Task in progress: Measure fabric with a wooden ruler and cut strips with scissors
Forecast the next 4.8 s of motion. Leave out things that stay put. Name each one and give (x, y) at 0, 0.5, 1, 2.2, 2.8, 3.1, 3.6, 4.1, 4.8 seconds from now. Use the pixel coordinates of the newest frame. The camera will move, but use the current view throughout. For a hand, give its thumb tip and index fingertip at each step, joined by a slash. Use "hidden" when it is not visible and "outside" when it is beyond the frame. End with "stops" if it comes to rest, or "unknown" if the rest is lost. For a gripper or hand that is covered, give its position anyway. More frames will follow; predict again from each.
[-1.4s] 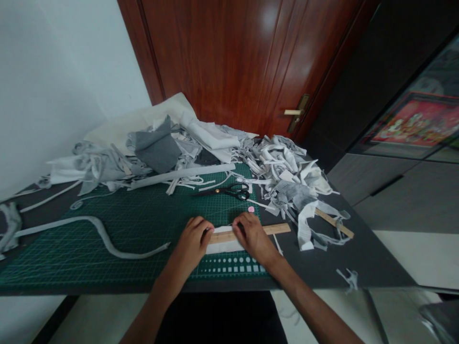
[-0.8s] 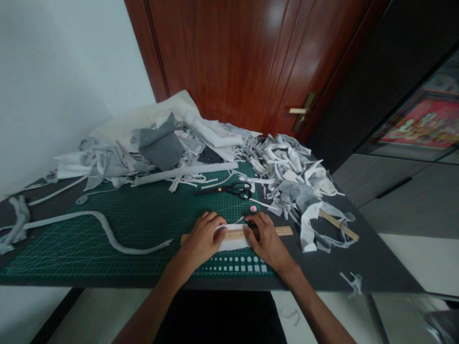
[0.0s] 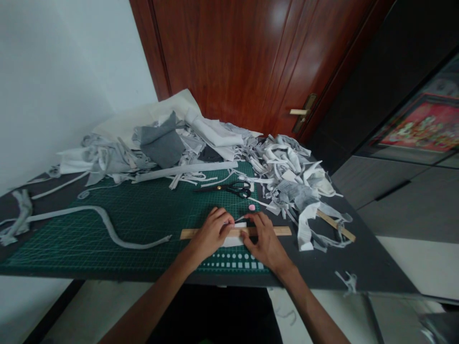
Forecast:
black scissors: (228, 188) (228, 188) (227, 189) (278, 224) (266, 224) (262, 225) stops
left hand: (232, 223)/(233, 229) (232, 224)/(233, 230) (236, 228)/(240, 226) (240, 235)/(241, 227) stops
right hand: (244, 232)/(243, 218) (249, 195)/(242, 189) (242, 196)/(236, 190) (305, 247)/(297, 232) (289, 245)/(285, 229) (284, 246)/(282, 231) stops

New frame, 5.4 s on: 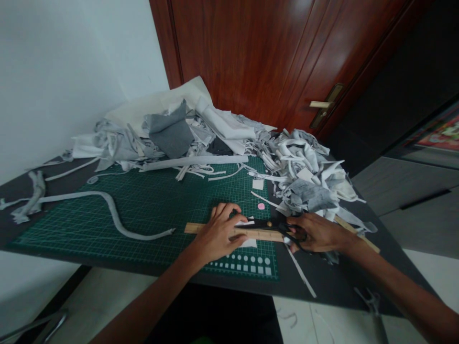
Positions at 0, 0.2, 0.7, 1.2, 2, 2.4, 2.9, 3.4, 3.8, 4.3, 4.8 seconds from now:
left hand: (245, 237)/(247, 224) (245, 237)/(248, 224) (245, 236)/(248, 224) (245, 236)/(248, 223) (246, 237)/(248, 225) (246, 237)/(248, 225) (247, 236)/(248, 226) (241, 221)/(240, 225) stops
right hand: (291, 247)/(293, 236) (292, 247)/(293, 235) (292, 245)/(293, 236) (290, 246)/(297, 239) (291, 245)/(297, 239) (292, 244)/(297, 239) (294, 243)/(298, 239) (295, 244)/(300, 240) (293, 245)/(299, 241) (291, 247)/(297, 240) (282, 250)/(289, 236)

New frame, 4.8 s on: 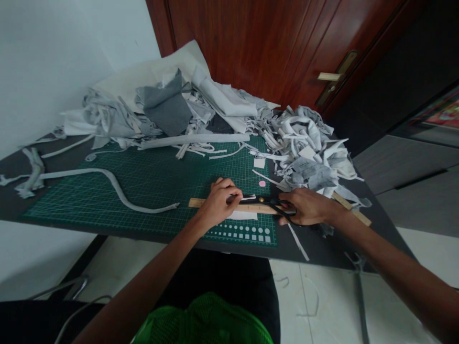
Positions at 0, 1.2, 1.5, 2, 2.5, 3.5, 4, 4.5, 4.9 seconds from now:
left hand: (240, 195)/(242, 200) (226, 189)/(236, 182) (225, 190)/(237, 185) (229, 190)/(241, 189) (228, 188)/(239, 187) (228, 195)/(242, 191) (225, 193)/(239, 188) (231, 197)/(243, 193) (230, 195)/(243, 192)

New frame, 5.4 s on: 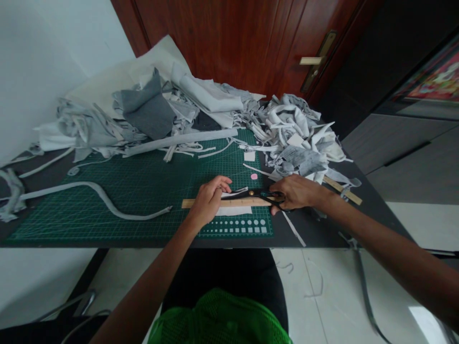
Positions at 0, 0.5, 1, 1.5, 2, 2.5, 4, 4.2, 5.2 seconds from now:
black scissors: (252, 193) (252, 194) (251, 192) (252, 193) (252, 194) (249, 194) (241, 195) stops
left hand: (221, 188)/(233, 185) (217, 190)/(230, 185) (216, 186)/(220, 192) (224, 191)/(223, 195) (224, 192)/(223, 196) (225, 192)/(225, 196) (206, 188)/(213, 193) (212, 193)/(216, 194) (216, 194)/(218, 199)
right hand: (271, 213)/(279, 201) (271, 213)/(280, 201) (273, 206)/(276, 200) (275, 206)/(275, 201) (271, 211)/(278, 202) (267, 214)/(275, 202) (257, 215)/(266, 201) (257, 214)/(266, 201) (262, 208)/(267, 201)

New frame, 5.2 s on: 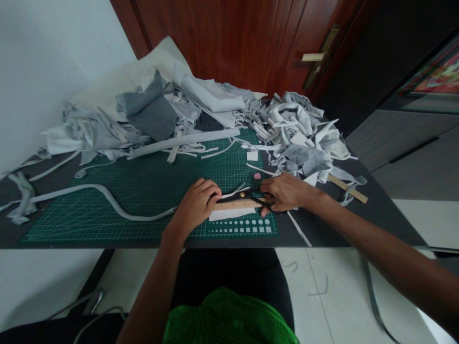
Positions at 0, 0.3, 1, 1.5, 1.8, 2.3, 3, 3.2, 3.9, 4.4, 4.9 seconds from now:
black scissors: (244, 195) (244, 195) (243, 196) (243, 196) (243, 195) (243, 195) (243, 196) (242, 196) (242, 195) (242, 197) (261, 170)
left hand: (220, 194)/(221, 199) (219, 194)/(221, 199) (218, 193)/(220, 199) (218, 193)/(220, 198) (215, 189)/(218, 194) (200, 192)/(212, 190) (209, 196)/(212, 192) (210, 196)/(214, 191) (209, 195)/(215, 195) (202, 189)/(210, 189) (196, 190)/(202, 183)
right hand: (265, 207)/(270, 200) (268, 205)/(271, 200) (263, 210)/(272, 202) (264, 209)/(272, 203) (264, 209)/(272, 202) (262, 211)/(272, 203) (265, 206)/(271, 202) (266, 205)/(271, 202) (266, 205)/(271, 203) (267, 204)/(271, 204) (269, 190)/(282, 187)

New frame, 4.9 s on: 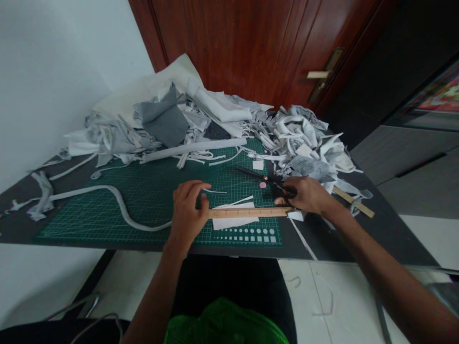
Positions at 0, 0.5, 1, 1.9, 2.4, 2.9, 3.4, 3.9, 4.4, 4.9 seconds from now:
wooden ruler: (242, 212) (249, 216) (247, 219) (241, 205) (242, 197) (275, 145) (277, 155) stops
black scissors: (267, 179) (253, 175) stops
white rectangular fabric piece: (235, 219) (237, 218) (232, 217) (231, 218) (231, 214) (230, 216) (226, 219) (187, 176) (146, 169) (138, 171)
left hand: (204, 196)/(211, 189) (226, 226)/(227, 218) (216, 223)/(219, 216) (215, 224)/(217, 219) (217, 223)/(216, 205) (215, 223)/(213, 209) (204, 215)/(211, 206) (163, 174)/(166, 173) (138, 163)/(139, 156) (186, 150)/(190, 146)
right hand: (275, 200)/(287, 196) (261, 186)/(272, 184) (266, 182)/(260, 175) (264, 213)/(262, 207) (267, 206)/(264, 199) (287, 156)/(288, 146) (266, 166)/(262, 160) (266, 165)/(264, 158) (279, 166)/(277, 159) (281, 165)/(277, 158)

